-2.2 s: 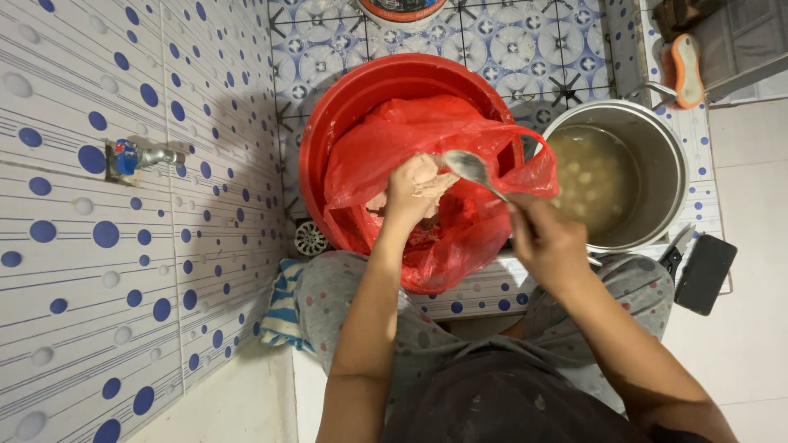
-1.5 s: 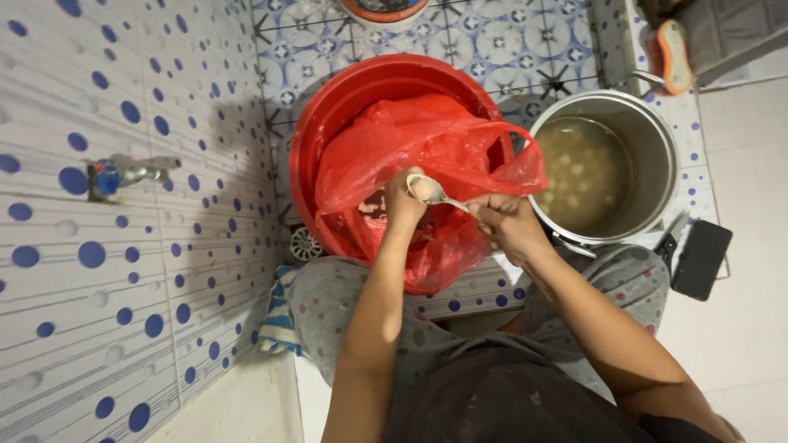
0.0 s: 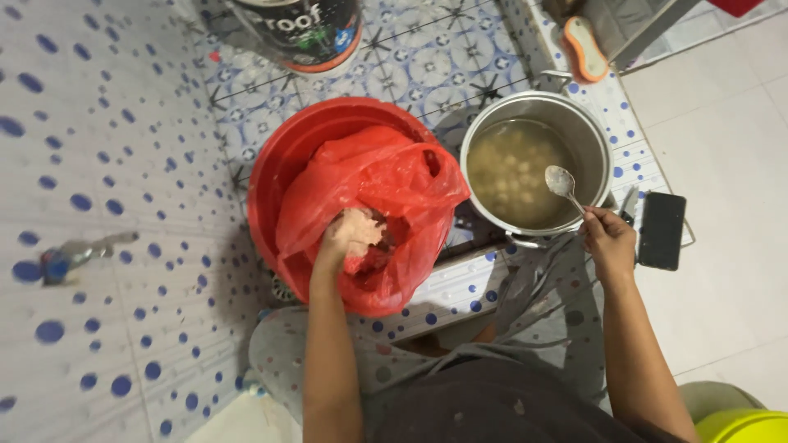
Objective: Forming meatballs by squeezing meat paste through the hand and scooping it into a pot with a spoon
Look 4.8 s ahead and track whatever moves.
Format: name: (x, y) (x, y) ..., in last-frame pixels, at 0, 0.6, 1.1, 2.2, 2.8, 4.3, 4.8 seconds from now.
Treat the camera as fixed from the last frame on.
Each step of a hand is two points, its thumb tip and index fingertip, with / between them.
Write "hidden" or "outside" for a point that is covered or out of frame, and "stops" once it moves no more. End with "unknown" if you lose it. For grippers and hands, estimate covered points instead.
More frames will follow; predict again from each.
metal spoon: (571, 196) (510, 191) (483, 193) (490, 188) (472, 189) (536, 184) (511, 189)
lump of pink meat paste: (359, 230) (351, 237) (351, 230) (345, 232) (339, 227) (364, 240) (361, 238)
left hand: (369, 210)/(378, 208) (367, 213)/(354, 220) (367, 215)/(354, 212) (350, 204)/(357, 203) (348, 206)/(347, 221) (371, 227)/(370, 229) (377, 232)/(366, 237)
right hand: (588, 213)/(583, 207) (534, 211)/(529, 204) (508, 211)/(501, 207) (515, 207)/(509, 201) (498, 209)/(493, 204) (545, 192)/(544, 188) (527, 193)/(519, 190)

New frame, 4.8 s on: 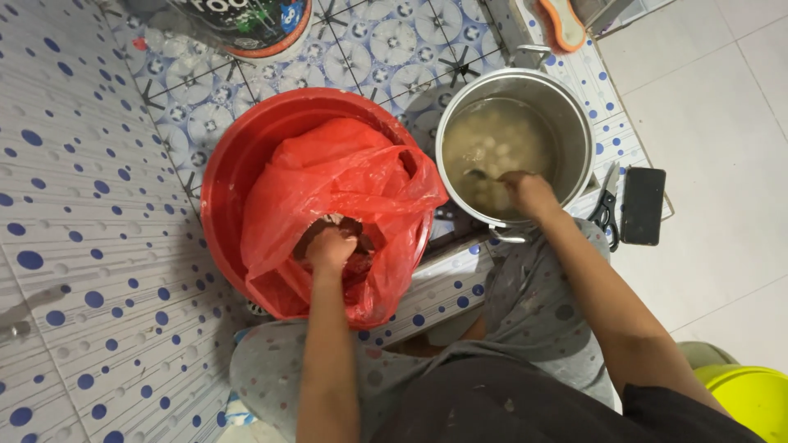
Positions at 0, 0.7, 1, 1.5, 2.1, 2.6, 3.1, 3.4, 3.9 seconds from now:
metal spoon: (490, 178) (506, 169) (508, 171) (542, 179) (501, 175) (487, 176) (475, 183) (475, 188) (469, 192)
lump of pink meat paste: (335, 244) (302, 249) (320, 250) (324, 239) (333, 233) (323, 248) (319, 261) (325, 253) (315, 254)
left hand: (351, 237)/(340, 241) (297, 240)/(289, 232) (304, 234)/(314, 229) (309, 226)/(316, 210) (342, 214)/(335, 206) (328, 227)/(325, 236) (341, 241)/(318, 253) (341, 236)/(336, 234) (342, 248)/(322, 244)
right hand: (508, 182)/(499, 178) (508, 179)/(507, 183) (521, 186)/(515, 175) (555, 198)/(552, 187) (520, 198)/(515, 189) (510, 203)/(504, 192) (499, 211)/(492, 199) (499, 215)/(491, 202) (494, 219)/(487, 206)

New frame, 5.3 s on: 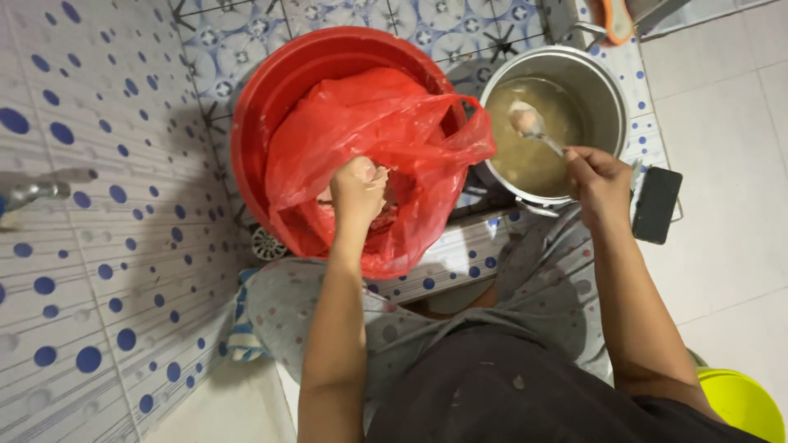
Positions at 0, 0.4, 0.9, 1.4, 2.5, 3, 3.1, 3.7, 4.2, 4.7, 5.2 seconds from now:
metal spoon: (543, 137) (550, 140) (433, 207) (451, 200) (468, 193) (469, 193) (469, 193) (469, 191) (417, 179) (426, 199) (541, 157)
lump of pink meat paste: (367, 183) (367, 190) (380, 189) (370, 183) (375, 197) (376, 194) (375, 193) (371, 193) (389, 200) (379, 196) (370, 196)
small pink meatball: hidden hidden hidden hidden hidden hidden hidden hidden (383, 179) (405, 186) (527, 147)
left hand: (380, 170)/(377, 180) (379, 169)/(371, 182) (358, 157)/(360, 161) (388, 156)/(377, 157) (385, 167)/(387, 179) (406, 176)/(391, 182) (390, 175)/(393, 173) (378, 166)/(385, 178) (407, 180)/(393, 183) (393, 181)/(389, 181) (382, 175)/(372, 188)
right hand: (565, 154)/(562, 150) (559, 154)/(552, 146) (449, 217)/(440, 211) (470, 215)/(461, 206) (485, 207)/(477, 200) (487, 207)/(479, 201) (487, 207)/(479, 200) (489, 206)/(480, 200) (447, 204)/(435, 197) (455, 207)/(446, 201) (546, 164)/(544, 160)

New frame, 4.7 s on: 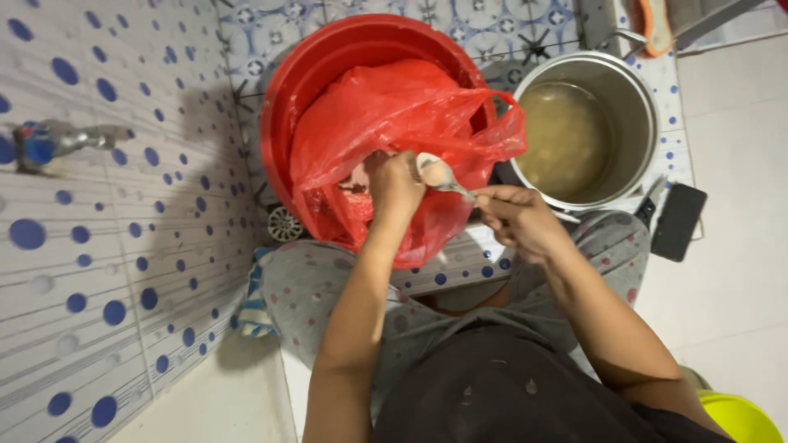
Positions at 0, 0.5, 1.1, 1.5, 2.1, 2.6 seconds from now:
metal spoon: (454, 187) (565, 161) (474, 192) (451, 202) (475, 209) (485, 198)
small pink meatball: (435, 172) (552, 150) hidden hidden hidden hidden
left hand: (420, 168)/(416, 168) (409, 161)/(397, 174) (395, 143)/(394, 156) (438, 159)/(428, 157) (398, 141)/(411, 157) (430, 165)/(412, 176)
right hand: (484, 197)/(474, 192) (570, 169)/(568, 164) (497, 205)/(489, 202) (473, 217)/(462, 213) (496, 223)/(486, 218) (508, 214)/(498, 207)

